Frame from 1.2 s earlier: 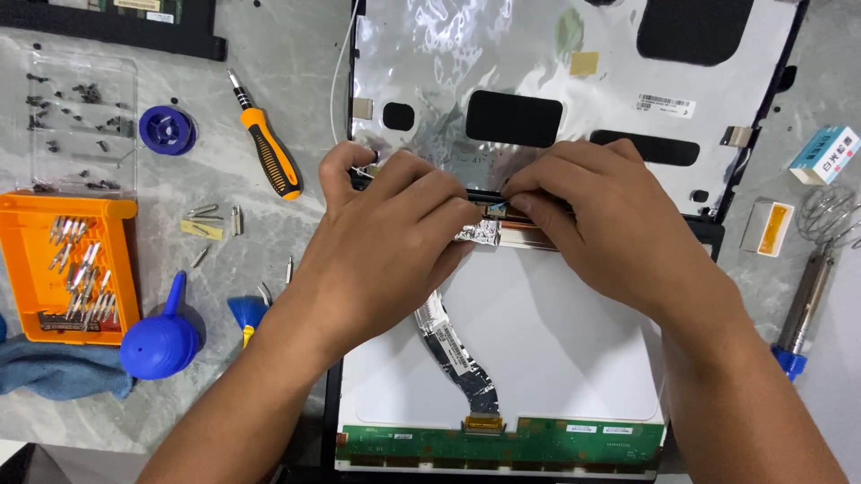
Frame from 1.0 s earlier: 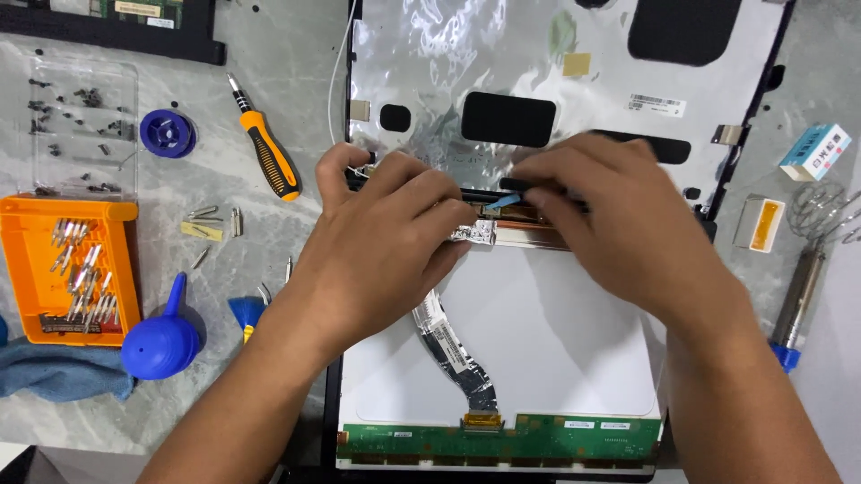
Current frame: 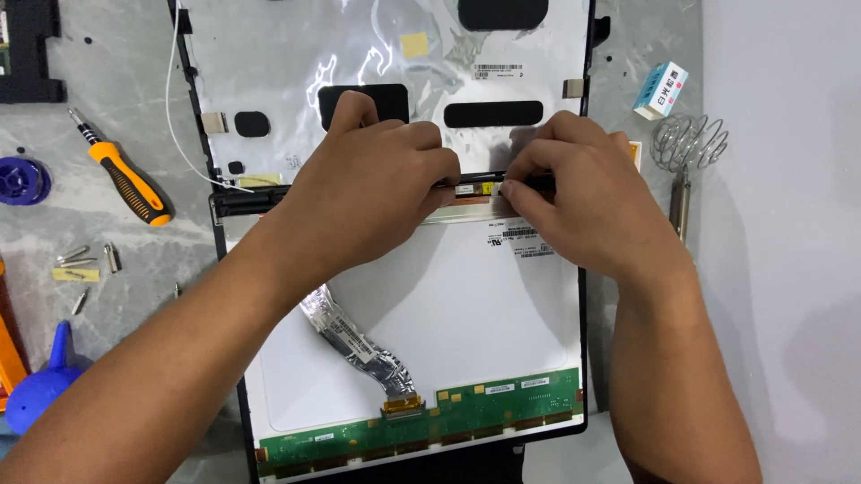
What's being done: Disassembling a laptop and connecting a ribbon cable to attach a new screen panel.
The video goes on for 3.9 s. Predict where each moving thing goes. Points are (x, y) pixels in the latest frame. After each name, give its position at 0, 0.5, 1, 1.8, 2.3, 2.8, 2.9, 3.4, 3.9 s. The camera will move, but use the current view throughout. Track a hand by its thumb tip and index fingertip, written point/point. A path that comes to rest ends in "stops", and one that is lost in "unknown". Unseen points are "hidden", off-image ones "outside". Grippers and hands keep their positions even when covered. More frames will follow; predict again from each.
narrow inverter circuit board with yellow label: (465, 191) (465, 192) (465, 191) (467, 195) (472, 196) (476, 195) (476, 194) (486, 195) (488, 195)
left hand: (452, 187)/(430, 195) (449, 179)/(433, 201) (435, 174)/(430, 206) (446, 184)/(432, 205) (456, 201)/(437, 206) (462, 198)/(440, 206) (461, 195)/(439, 203) (483, 195)/(453, 201) (476, 184)/(425, 201)

